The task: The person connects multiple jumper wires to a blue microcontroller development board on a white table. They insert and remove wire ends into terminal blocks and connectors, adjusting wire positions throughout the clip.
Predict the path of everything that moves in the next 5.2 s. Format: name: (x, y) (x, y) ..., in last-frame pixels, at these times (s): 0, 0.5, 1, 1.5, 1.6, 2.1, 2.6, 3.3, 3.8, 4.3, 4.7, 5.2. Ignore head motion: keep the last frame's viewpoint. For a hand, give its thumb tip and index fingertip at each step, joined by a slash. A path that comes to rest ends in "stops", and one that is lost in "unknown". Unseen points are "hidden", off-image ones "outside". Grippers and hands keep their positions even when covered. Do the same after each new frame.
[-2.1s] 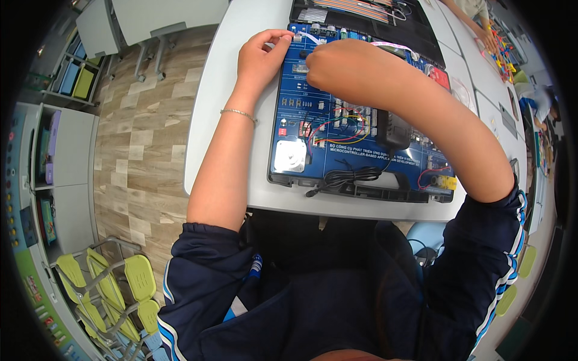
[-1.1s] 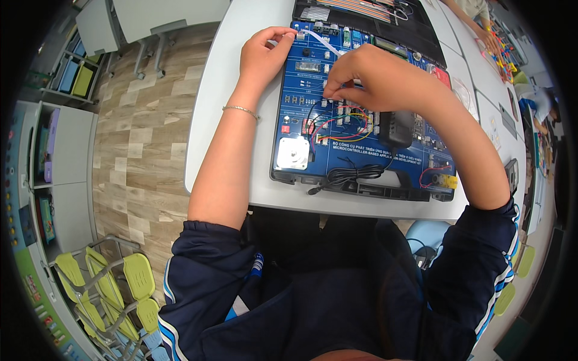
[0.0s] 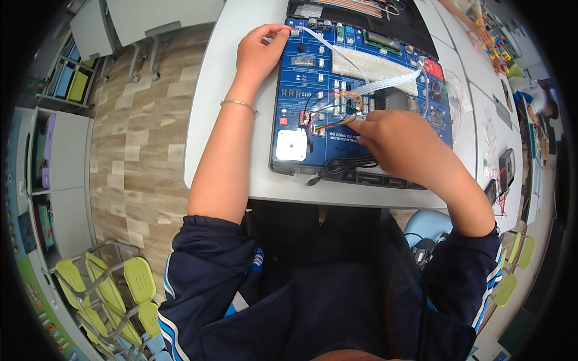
pink-printed ribbon cable: hidden hidden hidden hidden hidden hidden hidden (366, 41) (337, 37) (345, 25) (331, 59) (331, 63)
right hand: (368, 139)/(359, 129) (359, 58)/(354, 52) (333, 53)/(333, 50) (324, 59)/(330, 52) (325, 58)/(331, 52) (325, 62)/(325, 52) (321, 63)/(320, 53) (411, 37)/(411, 33) (362, 70)/(361, 63) (367, 67)/(360, 59) (353, 95)/(349, 87) (352, 102)/(348, 99)

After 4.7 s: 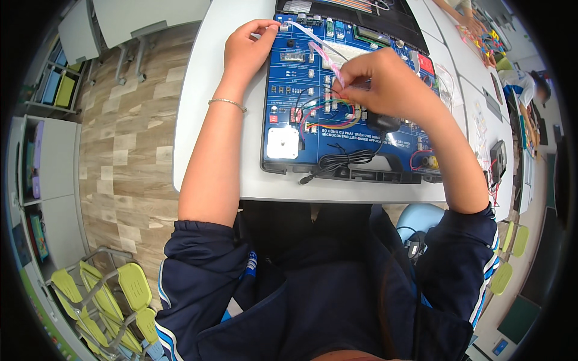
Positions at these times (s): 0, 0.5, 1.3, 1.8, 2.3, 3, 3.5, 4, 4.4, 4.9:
pink-printed ribbon cable: (323, 54) (323, 58) (313, 61) stops
right hand: (345, 91)/(341, 83) (343, 98)/(340, 95) (332, 103)/(325, 92) (447, 84)/(447, 76) (442, 67)/(443, 64) (380, 15)/(373, 6) (397, 51)/(390, 42) (335, 74)/(328, 70) (333, 89)/(324, 83) (328, 85)/(324, 84)

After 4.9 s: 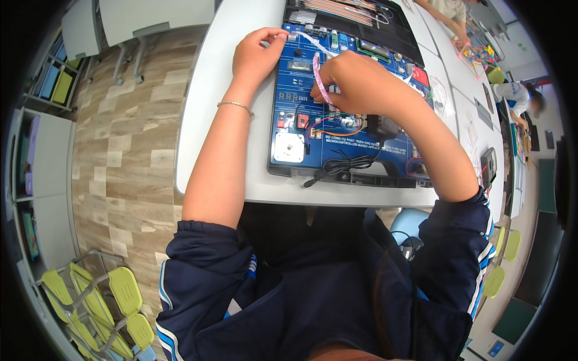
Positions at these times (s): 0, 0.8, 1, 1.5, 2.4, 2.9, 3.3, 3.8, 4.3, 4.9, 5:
narrow white ribbon cable: hidden hidden hidden hidden (368, 102) (371, 124) (367, 136) (360, 143) (368, 145) (357, 108) (358, 104)
left hand: (283, 37)/(286, 36) (281, 40)/(282, 38) (280, 37)/(281, 37) (278, 31)/(277, 30) stops
right hand: (331, 95)/(327, 94) (325, 100)/(322, 98) (322, 101)/(320, 99) (323, 103)/(321, 100) (415, 112)/(414, 97) (417, 110)/(412, 97) (404, 120)/(402, 105) (402, 144)/(399, 129) (401, 135)/(398, 123) (383, 107)/(380, 97) (380, 108)/(377, 99)

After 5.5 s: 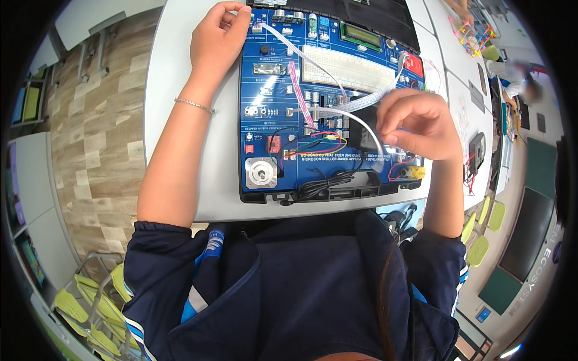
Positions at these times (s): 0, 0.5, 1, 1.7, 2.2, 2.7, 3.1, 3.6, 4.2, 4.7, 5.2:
narrow white ribbon cable: (350, 116) (353, 114) (362, 129) (365, 131) (367, 120) (358, 72) (348, 69) (351, 72) (353, 70) (353, 60) (349, 54)
right hand: (389, 140)/(387, 131) (386, 157)/(384, 141) (380, 172)/(383, 164) (367, 199)/(378, 181) (350, 178)/(353, 171) (361, 87)/(381, 93) (356, 84)/(378, 83) (354, 90)/(366, 81) (363, 98)/(373, 88) (353, 78)/(364, 79) (355, 85)/(364, 74)

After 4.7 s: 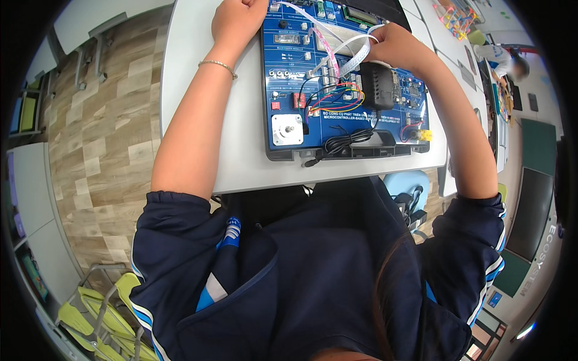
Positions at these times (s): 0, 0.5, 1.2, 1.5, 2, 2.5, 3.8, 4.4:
narrow white ribbon cable: (355, 38) (349, 34) (355, 41) (356, 44) (355, 47) (353, 50) stops
right hand: (357, 53)/(365, 55) (359, 60)/(365, 51) (355, 64)/(368, 55) (362, 64)/(367, 59) (360, 62)/(368, 58) (362, 69)/(364, 62) (362, 63)/(367, 56) (366, 69)/(368, 63)

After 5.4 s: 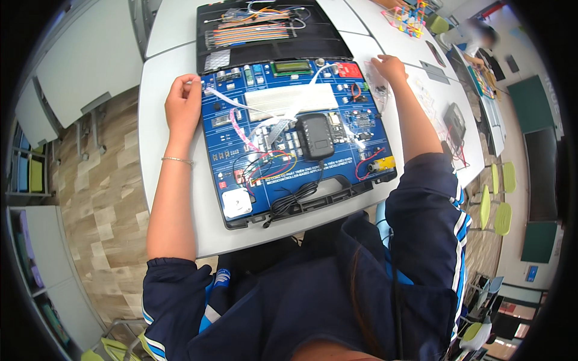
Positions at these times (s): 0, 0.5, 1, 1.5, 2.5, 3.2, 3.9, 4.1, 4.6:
narrow white ribbon cable: hidden hidden (313, 17) hidden hidden hidden (307, 80) (295, 65) (285, 50)
right hand: (375, 59)/(379, 59) (370, 40)/(371, 38) (316, 23)/(310, 9) (270, 69)/(255, 52) (270, 74)/(272, 72) (273, 76)/(264, 70) (316, 91)/(322, 103) (308, 89)/(303, 96) (299, 57)/(294, 75)

